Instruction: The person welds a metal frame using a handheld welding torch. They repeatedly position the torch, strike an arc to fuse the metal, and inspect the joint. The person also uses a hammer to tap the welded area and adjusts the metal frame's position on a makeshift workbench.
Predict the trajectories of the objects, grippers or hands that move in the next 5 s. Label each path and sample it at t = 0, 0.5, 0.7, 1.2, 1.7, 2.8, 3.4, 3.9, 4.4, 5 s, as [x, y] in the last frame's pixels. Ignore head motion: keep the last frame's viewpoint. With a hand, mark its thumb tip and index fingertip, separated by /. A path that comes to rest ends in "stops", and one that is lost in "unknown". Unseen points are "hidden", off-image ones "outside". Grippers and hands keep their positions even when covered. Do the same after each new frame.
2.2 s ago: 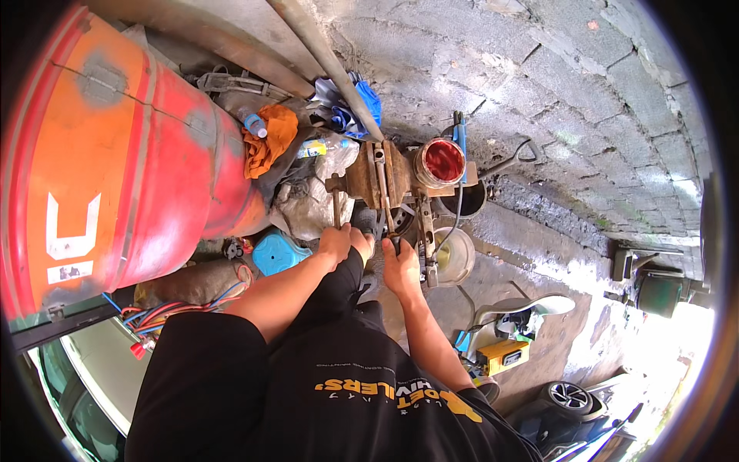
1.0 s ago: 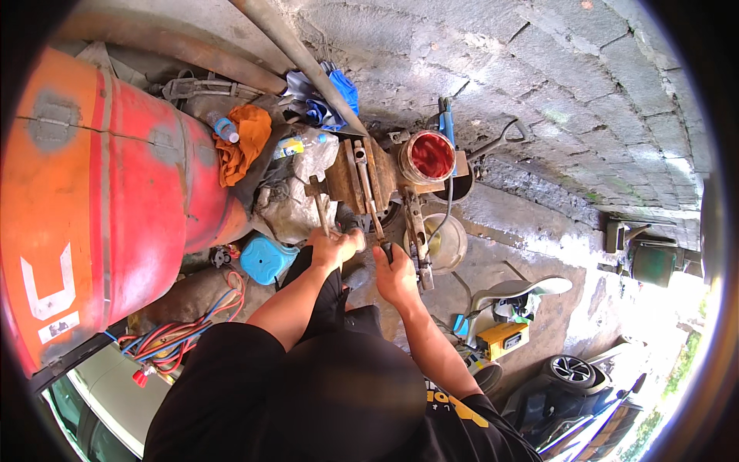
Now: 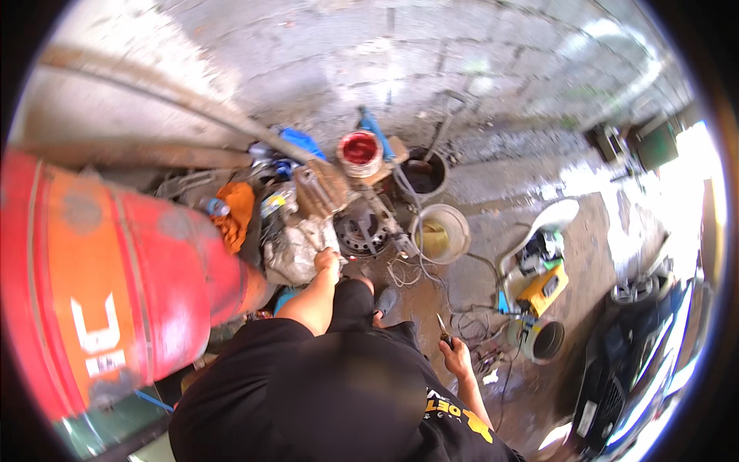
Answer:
metal chipping hammer: hidden hidden hidden [495, 266] [485, 258] [378, 203] [354, 194] [342, 200] [403, 215] hidden
black-handled screwdriver: [443, 333] [428, 385] [453, 366] hidden hidden hidden hidden hidden hidden hidden
left hand: [328, 248]/[333, 254] [334, 237]/[338, 248] [331, 250]/[328, 259] [333, 351]/[323, 354] [331, 379]/[322, 383] [314, 319]/[313, 324] [290, 330]/[289, 336] [292, 322]/[291, 326] [298, 320]/[298, 323] [327, 349]/[327, 356]
right hand: [440, 341]/[444, 342] [422, 386]/[418, 394] [451, 369]/[453, 375] [506, 282]/[514, 283] [499, 279]/[498, 282] [375, 250]/[382, 236] [343, 236]/[354, 220] [344, 235]/[354, 222] [388, 262]/[400, 248] [484, 311]/[484, 320]

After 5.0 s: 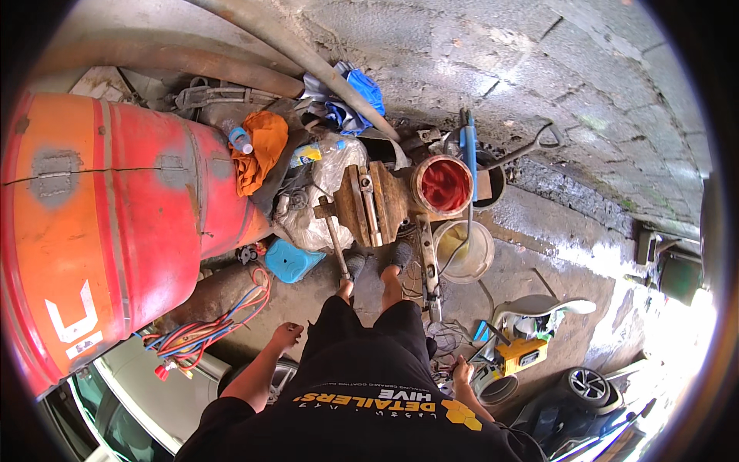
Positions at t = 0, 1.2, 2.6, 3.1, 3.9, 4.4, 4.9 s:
metal chipping hammer: hidden [512, 325] [403, 241] [454, 352] [506, 335] hidden hidden
left hand: [303, 327]/[300, 331] [294, 318]/[293, 321] [270, 297]/[268, 296] [287, 297]/[283, 294] [329, 368]/[319, 362] [339, 387]/[324, 386] [310, 374]/[298, 371]
right hand: [461, 355]/[456, 363] [489, 324]/[484, 332] [380, 276]/[387, 268] [431, 366]/[435, 365] [504, 338]/[505, 339] [544, 340]/[541, 343] [554, 350]/[555, 352]

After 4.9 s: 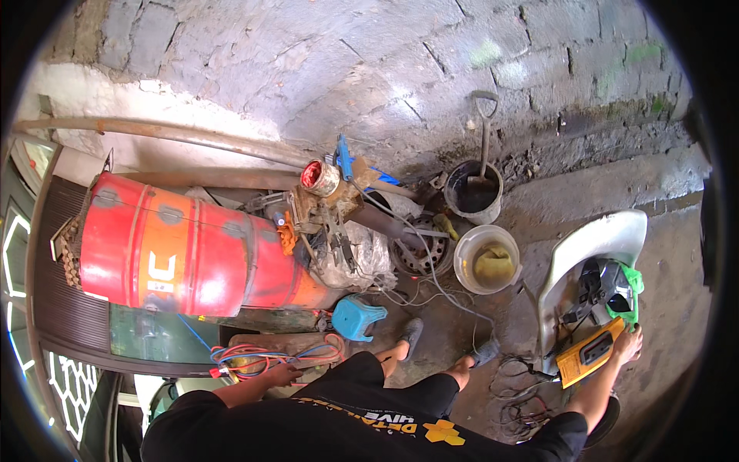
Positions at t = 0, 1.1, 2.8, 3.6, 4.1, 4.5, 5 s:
blue welding electrode holder: [343, 157] [372, 138] [278, 273] [267, 254] [276, 261] [276, 265] [276, 271]
gray welding cable: [427, 248] [451, 201] [383, 313] [376, 311] hidden hidden hidden
left hand: [302, 374]/[298, 376] [318, 341]/[322, 347] [263, 295]/[278, 278] [261, 274]/[272, 261] [270, 277]/[280, 267] [272, 280]/[287, 265] [268, 283]/[284, 273]
right hand: [632, 322]/[638, 325] [373, 152]/[390, 142] [270, 292]/[286, 279] [262, 277]/[273, 260] [271, 283]/[286, 266] [274, 285]/[286, 270] [276, 290]/[289, 274]

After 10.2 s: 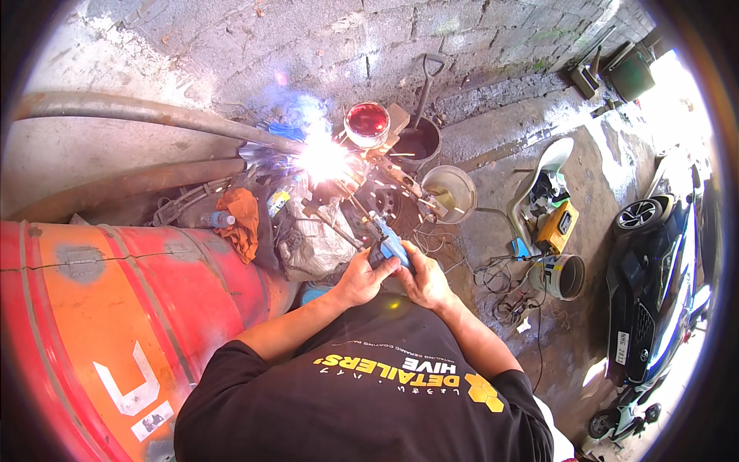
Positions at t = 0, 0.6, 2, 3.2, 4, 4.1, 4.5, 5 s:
blue welding electrode holder: [390, 244] [393, 245] [435, 241] [486, 211] [479, 229] [471, 233] [435, 254] [461, 247]
gray welding cable: hidden hidden hidden [551, 269] [502, 267] [487, 265] [426, 253] hidden
left hand: [396, 262]/[400, 250] [396, 264]/[399, 243] [441, 259]/[441, 253] [492, 204]/[484, 197] [483, 224]/[473, 214] [474, 231]/[465, 219] [435, 253]/[427, 245] [470, 258]/[462, 249]
right hand: [396, 268]/[401, 240] [398, 267]/[400, 240] [448, 267]/[450, 237] [546, 286]/[544, 287] [520, 263]/[519, 260] [506, 265]/[505, 266] [521, 324]/[520, 322] [486, 264]/[475, 232]

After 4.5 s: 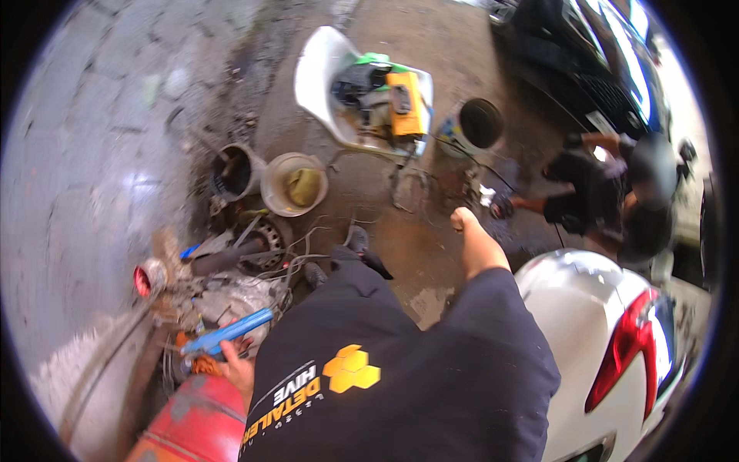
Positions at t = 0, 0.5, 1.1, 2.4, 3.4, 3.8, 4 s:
blue welding electrode holder: [229, 331] [217, 331] [208, 323] [203, 331] stops
right hand: [450, 228]/[449, 224] [234, 335]/[213, 313] [223, 334]/[204, 312] [218, 341]/[199, 322] stops

